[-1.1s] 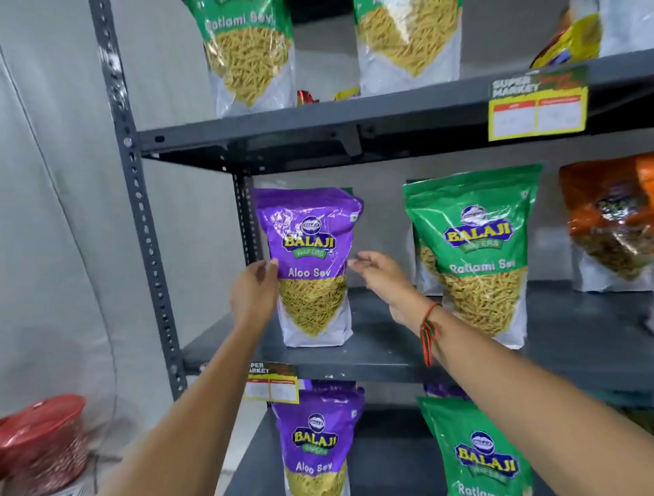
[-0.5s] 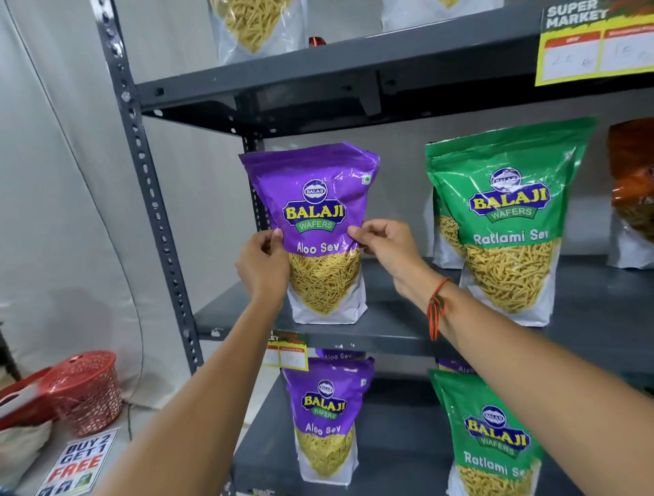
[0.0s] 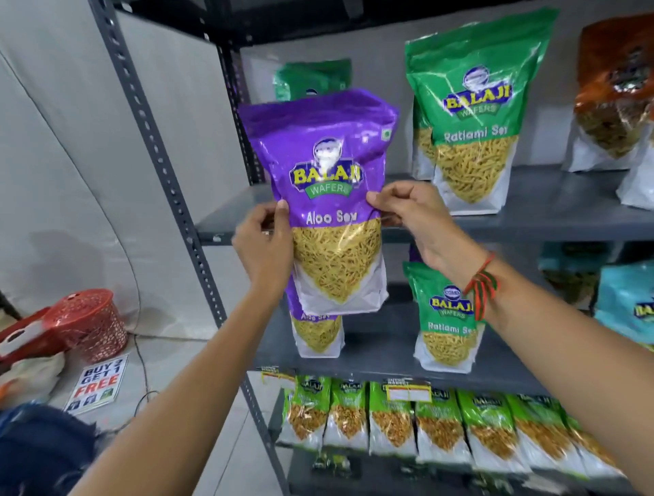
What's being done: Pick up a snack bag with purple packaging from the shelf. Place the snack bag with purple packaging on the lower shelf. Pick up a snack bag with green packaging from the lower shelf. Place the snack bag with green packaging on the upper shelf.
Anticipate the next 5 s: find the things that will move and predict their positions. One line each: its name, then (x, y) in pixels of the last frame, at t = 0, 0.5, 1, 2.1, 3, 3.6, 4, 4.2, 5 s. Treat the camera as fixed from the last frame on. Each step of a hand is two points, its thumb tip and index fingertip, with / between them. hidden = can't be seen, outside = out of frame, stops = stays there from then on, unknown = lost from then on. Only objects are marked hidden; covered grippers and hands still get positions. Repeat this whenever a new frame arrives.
purple Balaji Aloo Sev snack bag: (329, 205) (363, 311) (367, 301) (379, 276) stops
green Balaji Ratlami Sev snack bag: (448, 317) (448, 317) (448, 317) (448, 313) (434, 260) (330, 135) (327, 146) (327, 144) (306, 144)
left hand: (279, 201)/(287, 208) (328, 317)/(329, 322) (344, 315)/(349, 323) (426, 314)/(427, 323) (396, 267)/(395, 272) (292, 131)/(292, 137) (294, 139)/(292, 142) (296, 140)/(292, 140) (311, 206)/(287, 185)
right hand: (365, 198)/(370, 204) (389, 313)/(392, 316) (387, 314)/(389, 320) (483, 322)/(482, 324) (494, 264)/(487, 266) (380, 133)/(377, 136) (370, 142)/(368, 145) (368, 142)/(367, 142) (323, 205)/(327, 175)

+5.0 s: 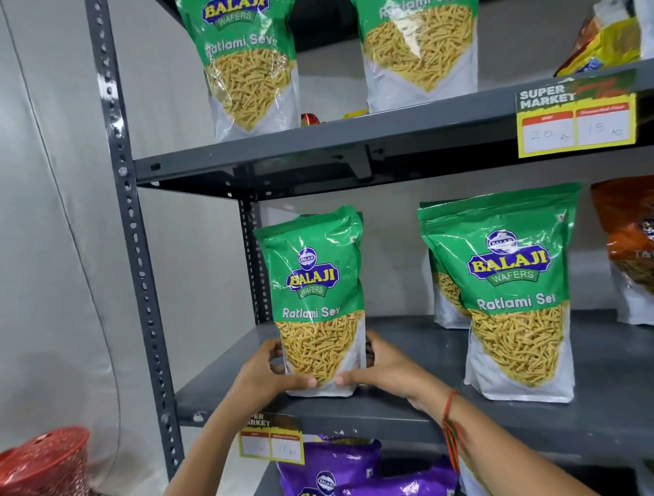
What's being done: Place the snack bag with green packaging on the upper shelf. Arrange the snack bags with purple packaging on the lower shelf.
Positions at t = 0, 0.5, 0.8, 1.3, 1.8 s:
purple Balaji Aloo Sev snack bag: (401, 486) (401, 486) (401, 486) (401, 486) outside
green Balaji Ratlami Sev snack bag: (316, 303) (304, 301) (303, 295) stops
left hand: (319, 386)/(292, 346) (310, 383)/(284, 345) (284, 372)/(261, 351) outside outside
right hand: (334, 386)/(339, 340) (322, 382)/(332, 338) (350, 385)/(362, 336) outside outside

